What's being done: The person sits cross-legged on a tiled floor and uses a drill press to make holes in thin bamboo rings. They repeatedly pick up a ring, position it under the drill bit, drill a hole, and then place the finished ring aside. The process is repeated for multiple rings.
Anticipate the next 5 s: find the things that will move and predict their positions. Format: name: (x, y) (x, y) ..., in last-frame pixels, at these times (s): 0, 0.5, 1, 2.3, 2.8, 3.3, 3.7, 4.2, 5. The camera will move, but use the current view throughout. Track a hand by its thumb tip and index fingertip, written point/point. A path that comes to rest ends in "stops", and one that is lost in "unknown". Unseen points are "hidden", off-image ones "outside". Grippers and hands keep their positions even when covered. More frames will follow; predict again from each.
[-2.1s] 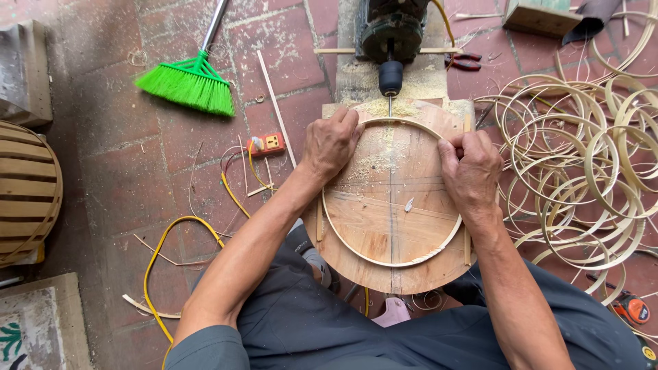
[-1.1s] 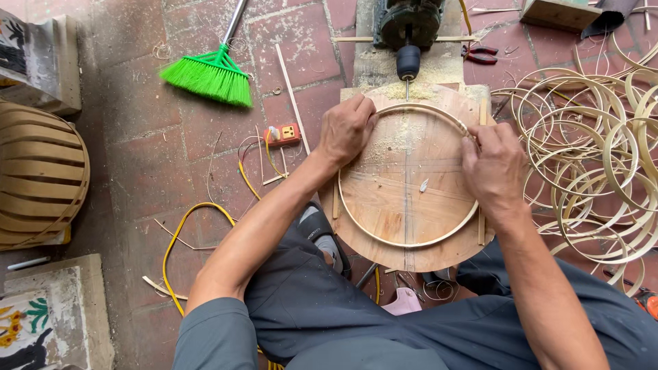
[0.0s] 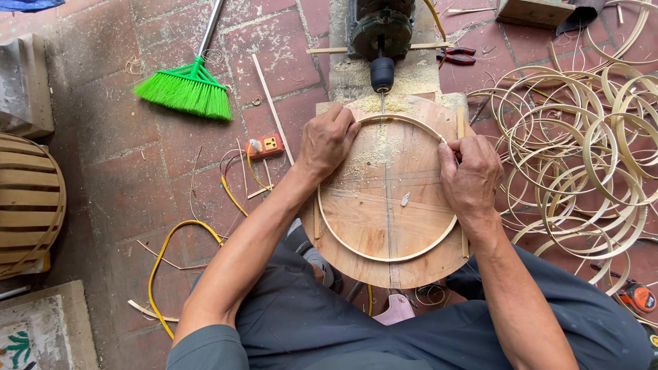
thin bamboo ring: (388, 188) (350, 204) (330, 200) hidden hidden hidden hidden hidden hidden
thin bamboo ring: hidden hidden hidden hidden hidden outside outside (338, 218) (335, 210)
left hand: (359, 126)/(347, 126) (323, 139)/(312, 142) (312, 138)/(302, 143) (262, 182)/(268, 164) unknown
right hand: (443, 148)/(453, 151) (399, 163)/(408, 169) (374, 160)/(382, 165) (492, 366)/(495, 367) outside outside outside (364, 150)/(373, 148) (377, 150)/(388, 151)

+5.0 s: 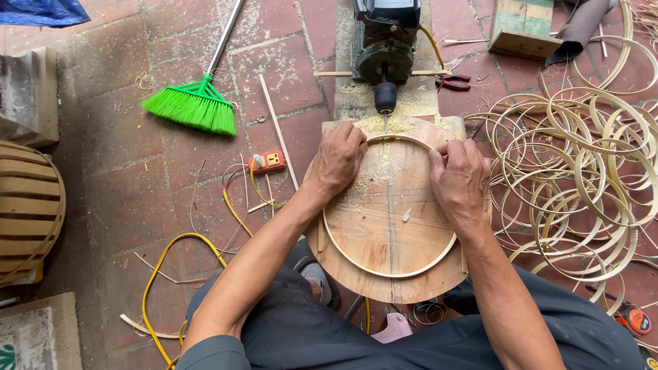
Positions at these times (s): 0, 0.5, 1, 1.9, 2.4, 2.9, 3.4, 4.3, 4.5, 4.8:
left hand: (364, 146)/(360, 143) (367, 140)/(359, 139) (366, 136)/(359, 134) (362, 145)/(350, 142) (360, 155)/(348, 151) stops
right hand: (432, 154)/(442, 154) (431, 150)/(443, 153) (429, 147)/(442, 150) (438, 163)/(443, 157) (433, 167)/(439, 167) (433, 165)/(443, 168) (431, 159)/(441, 162) stops

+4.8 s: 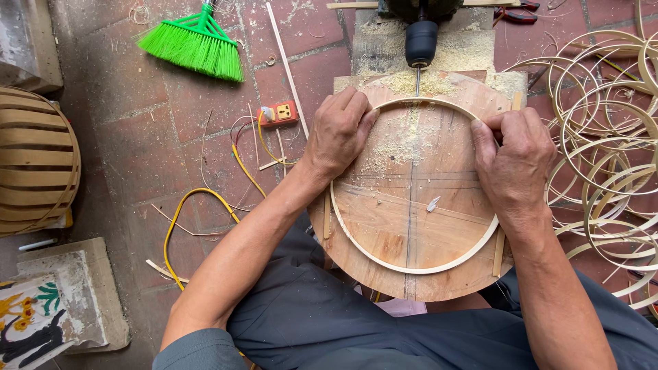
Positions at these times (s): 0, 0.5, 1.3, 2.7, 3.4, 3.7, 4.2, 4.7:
thin bamboo ring: (415, 185) (417, 184) (425, 197) (416, 187) (414, 207) (427, 213) (415, 187) (414, 188)
left hand: (376, 113)/(362, 114) (379, 109)/(363, 111) (386, 127)/(362, 106) (387, 111)/(371, 109) (374, 126)/(360, 122) (390, 142)/(366, 121) (377, 118)/(364, 119) (377, 117)/(364, 117)
right hand: (475, 125)/(489, 133) (479, 120)/(491, 127) (491, 141)/(499, 128) (489, 136)/(495, 141) (489, 166)/(508, 155) (481, 155)/(489, 140) (484, 144)/(493, 128) (482, 145)/(490, 132)

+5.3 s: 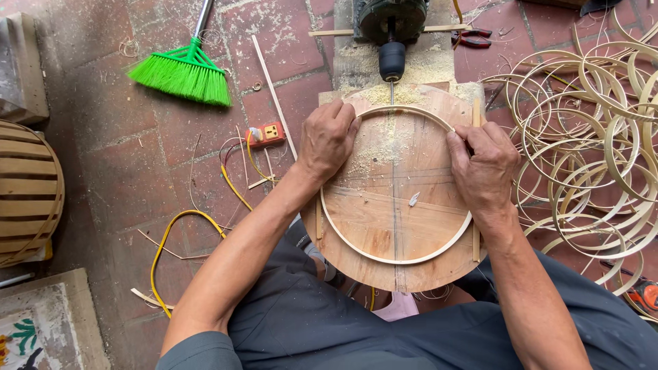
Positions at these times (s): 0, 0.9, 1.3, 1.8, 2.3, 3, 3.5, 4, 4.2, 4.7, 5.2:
thin bamboo ring: (397, 184) (400, 213) outside hidden hidden hidden hidden hidden hidden hidden hidden
thin bamboo ring: hidden hidden hidden outside outside (528, 291) (409, 206) (395, 183) (393, 183) (391, 177) (391, 176)
thin bamboo ring: hidden hidden hidden outside outside outside (488, 310) stops
left hand: (359, 119)/(346, 120) (364, 134)/(351, 133) (382, 188)/(390, 158) (278, 170)/(289, 152) (316, 170)/(319, 164) (450, 229)/(467, 219) (337, 143)/(357, 135) (356, 123)/(344, 110) (359, 122)/(350, 114) (363, 110)/(352, 105) (367, 106)/(356, 105)
right hand: (451, 134)/(457, 132) (462, 161)/(471, 156) outside (491, 335)/(511, 343) outside (549, 356)/(549, 344) (506, 221)/(531, 180) (437, 120)/(440, 112) (432, 118)/(439, 116) (424, 108)/(438, 113) (427, 109)/(441, 115)

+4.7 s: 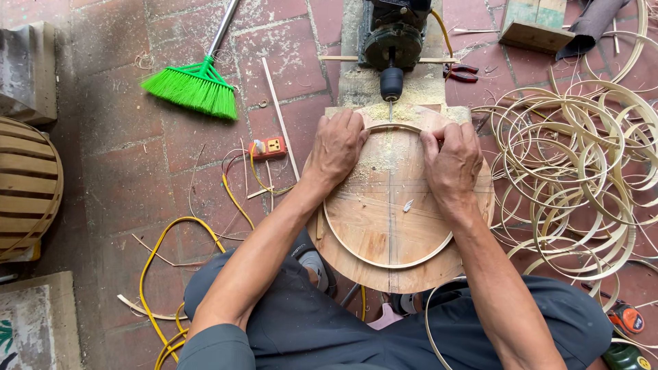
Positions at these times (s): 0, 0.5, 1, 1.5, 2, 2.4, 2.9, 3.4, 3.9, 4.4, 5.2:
thin bamboo ring: (391, 195) (391, 194) (391, 191) (406, 201) (393, 202) (390, 205) (391, 203) (392, 197) stops
left hand: (368, 132)/(358, 126) (371, 129)/(362, 127) (371, 127)/(362, 124) (357, 152)/(348, 150) (369, 140)/(355, 136) (358, 147)/(345, 146) (360, 144)/(349, 142) stops
right hand: (423, 134)/(436, 138) (426, 135)/(439, 140) (425, 133)/(438, 137) (458, 191)/(474, 169) (435, 159)/(439, 149) (429, 156)/(437, 161) (428, 152)/(436, 155) (424, 143)/(435, 148) stops

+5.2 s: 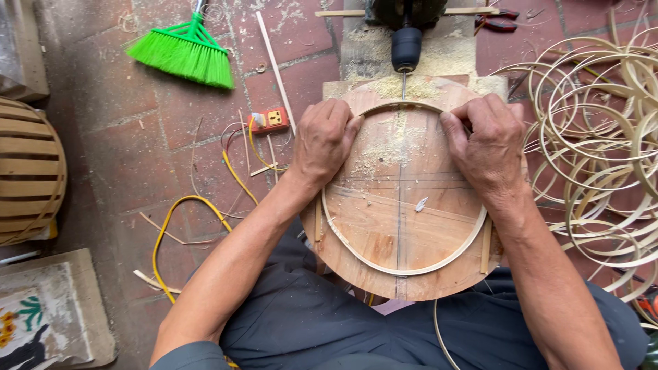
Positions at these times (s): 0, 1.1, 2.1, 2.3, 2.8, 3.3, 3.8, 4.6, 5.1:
left hand: (362, 121)/(345, 121) (346, 145)/(325, 141) (377, 109)/(361, 106) (374, 109)/(361, 109) (378, 115)/(363, 114) (378, 113)/(360, 113) (379, 114)/(362, 111) (380, 107)/(366, 109) (377, 108)/(361, 103)
right hand: (444, 116)/(457, 124) (485, 185)/(502, 161) (478, 155)/(488, 136) (480, 154)/(486, 143) (477, 150)/(482, 139) (472, 145)/(478, 147) (469, 140)/(479, 149) (469, 131)/(478, 138) (489, 178)/(500, 166)

